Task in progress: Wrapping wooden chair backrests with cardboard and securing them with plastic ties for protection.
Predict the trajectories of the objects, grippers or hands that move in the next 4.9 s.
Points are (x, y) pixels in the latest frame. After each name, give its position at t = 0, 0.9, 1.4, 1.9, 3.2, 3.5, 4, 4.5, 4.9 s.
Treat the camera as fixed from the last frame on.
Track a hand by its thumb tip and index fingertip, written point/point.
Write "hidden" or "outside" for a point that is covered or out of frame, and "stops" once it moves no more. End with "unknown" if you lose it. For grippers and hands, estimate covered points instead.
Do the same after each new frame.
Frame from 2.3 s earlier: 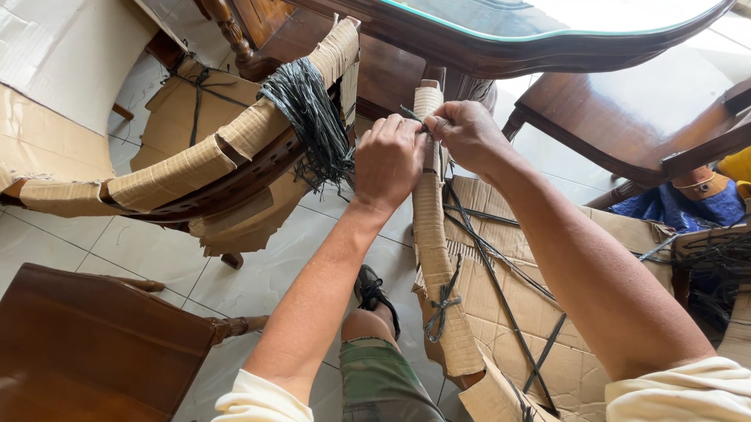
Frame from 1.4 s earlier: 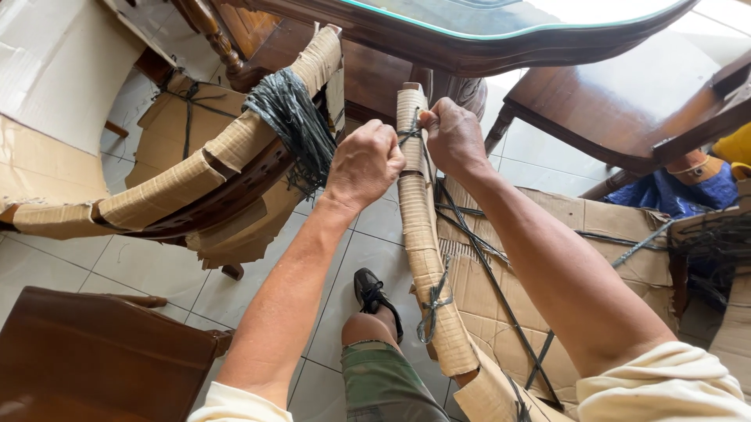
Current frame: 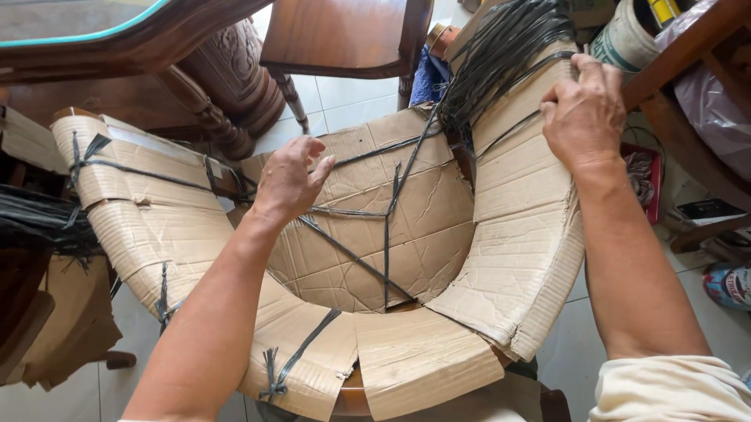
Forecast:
black plastic tie: (510, 129) (482, 173) (448, 147) (324, 110) (380, 170) (379, 171) (380, 172) (382, 168) (383, 166)
left hand: (332, 161)/(323, 152) (382, 192)/(378, 153) (385, 195)/(381, 136) (240, 108)/(252, 133) (374, 187)/(377, 187) (377, 192)/(376, 194) (378, 187)/(376, 186) (375, 185)/(372, 183) (374, 182)/(375, 178)
right hand: (548, 97)/(551, 100) (447, 141)/(453, 113) (442, 155)/(448, 164) (399, 109)/(393, 128) (378, 160)/(396, 169) (372, 161)/(392, 165) (369, 166)/(393, 174) (371, 161)/(403, 179) (376, 162)/(383, 160)

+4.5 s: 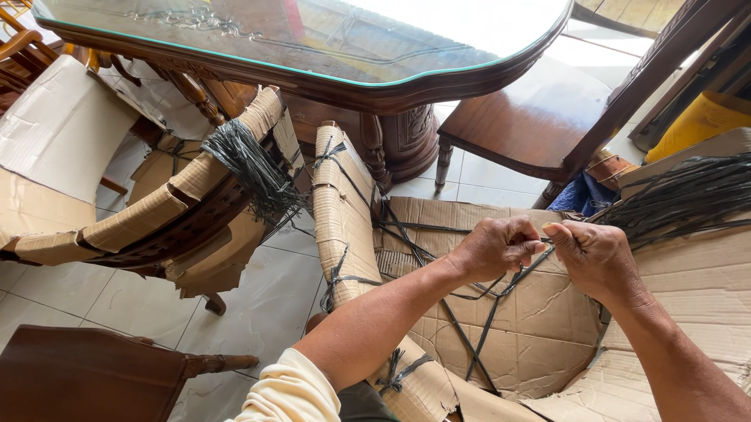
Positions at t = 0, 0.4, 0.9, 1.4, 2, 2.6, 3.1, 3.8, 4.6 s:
left hand: (541, 251)/(537, 249) (539, 248)/(540, 246) (542, 251)/(541, 245) (540, 253)/(541, 251) (538, 252)/(543, 244) (543, 260)/(525, 259) (530, 248)/(531, 248) (537, 253)/(521, 254) (530, 251)/(534, 249)
right hand: (548, 230)/(568, 258) (546, 233)/(552, 234) (550, 228)/(567, 253) (544, 231)/(556, 257) (538, 237)/(544, 233) (540, 232)/(561, 258) (538, 232)/(557, 252) (534, 234)/(543, 237) (535, 232)/(544, 242)

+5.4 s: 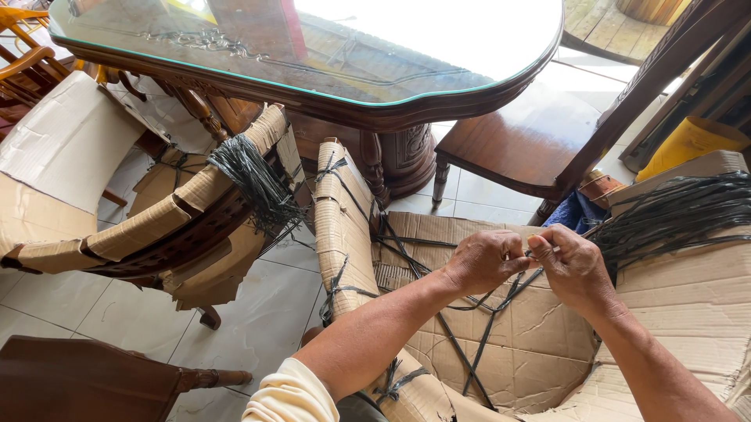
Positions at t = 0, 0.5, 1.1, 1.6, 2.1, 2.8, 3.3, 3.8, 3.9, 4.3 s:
black plastic tie: (527, 254) (522, 233) (475, 232) (450, 256) (386, 277) (309, 243) (314, 199) (310, 210) (312, 213) (318, 213)
left hand: (532, 262)/(512, 262) (527, 233)/(531, 234) (420, 219)/(419, 218) (280, 292)/(290, 293) (330, 276)/(339, 280) (281, 223)/(293, 231) (317, 207)/(324, 211) (315, 205)/(320, 226) (312, 202)/(318, 226) (308, 204)/(315, 225)
right hand: (531, 243)/(534, 250) (522, 240)/(509, 213) (534, 249)/(519, 253) (457, 264)/(458, 265) (382, 280)/(379, 282) (400, 236)/(401, 246) (334, 215)/(338, 222) (308, 204)/(312, 194) (314, 208)/(315, 195) (324, 198)/(331, 196)

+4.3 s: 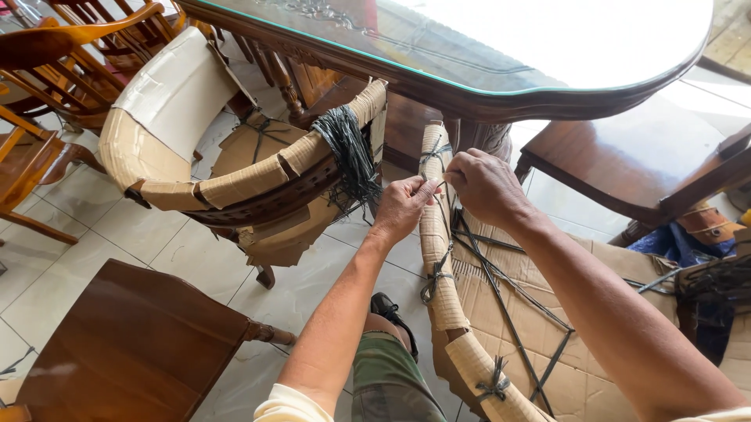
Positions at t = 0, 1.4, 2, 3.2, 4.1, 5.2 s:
black plastic tie: (441, 191) (420, 192) (413, 190) (431, 199) (431, 203) (424, 181)
left hand: (437, 181)/(436, 202) (420, 173)/(420, 189) (411, 176)/(417, 186) (412, 190)/(409, 204) (414, 202)/(404, 215) (436, 198)/(436, 195)
right hand: (449, 178)/(453, 177) (423, 197)/(422, 179) (417, 201)/(424, 204) (455, 203)/(453, 211) (461, 208)/(460, 214) (435, 181)/(430, 186)

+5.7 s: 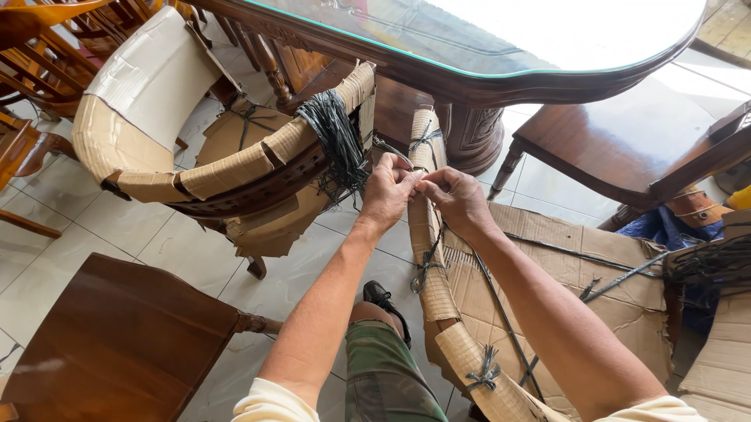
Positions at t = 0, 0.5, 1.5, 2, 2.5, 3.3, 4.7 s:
black plastic tie: (413, 168) (418, 175) (417, 185) (418, 187) (425, 185) (479, 167) (479, 167)
left hand: (419, 172)/(410, 168) (415, 190)/(405, 163) (412, 189)/(416, 183) (410, 190)/(411, 187) (404, 197)/(401, 196) (632, 179)/(634, 169) (615, 222)/(623, 188)
right hand: (422, 186)/(423, 183) (424, 182)/(426, 175) (426, 184)/(421, 186) (424, 187)/(424, 184) (435, 185)/(437, 185) (625, 273)/(597, 258) (749, 240)/outside

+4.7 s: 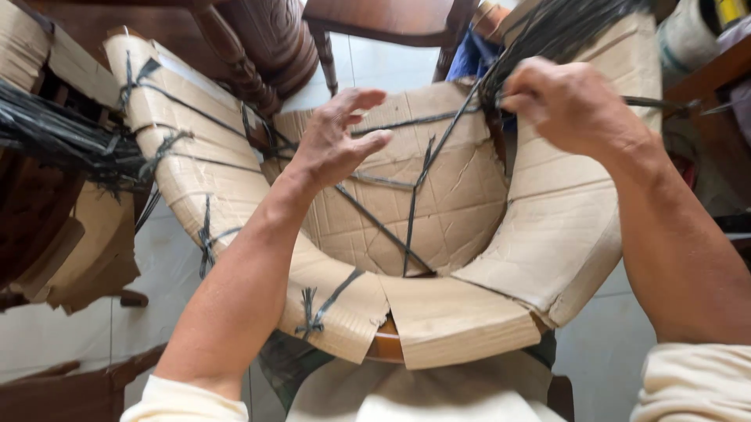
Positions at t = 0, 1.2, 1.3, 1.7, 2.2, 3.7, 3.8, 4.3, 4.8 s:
black plastic tie: (640, 102) hidden hidden (306, 119) (321, 114) (353, 219) (406, 207) (344, 256) (275, 298)
right hand: (511, 94)/(519, 91) (429, 117)/(432, 133) (431, 110)/(435, 127) (463, 81)/(464, 101) (540, 50)/(536, 55) (360, 212)/(365, 211) (353, 236)/(357, 234) (346, 249)/(354, 260) (316, 234)/(331, 243)

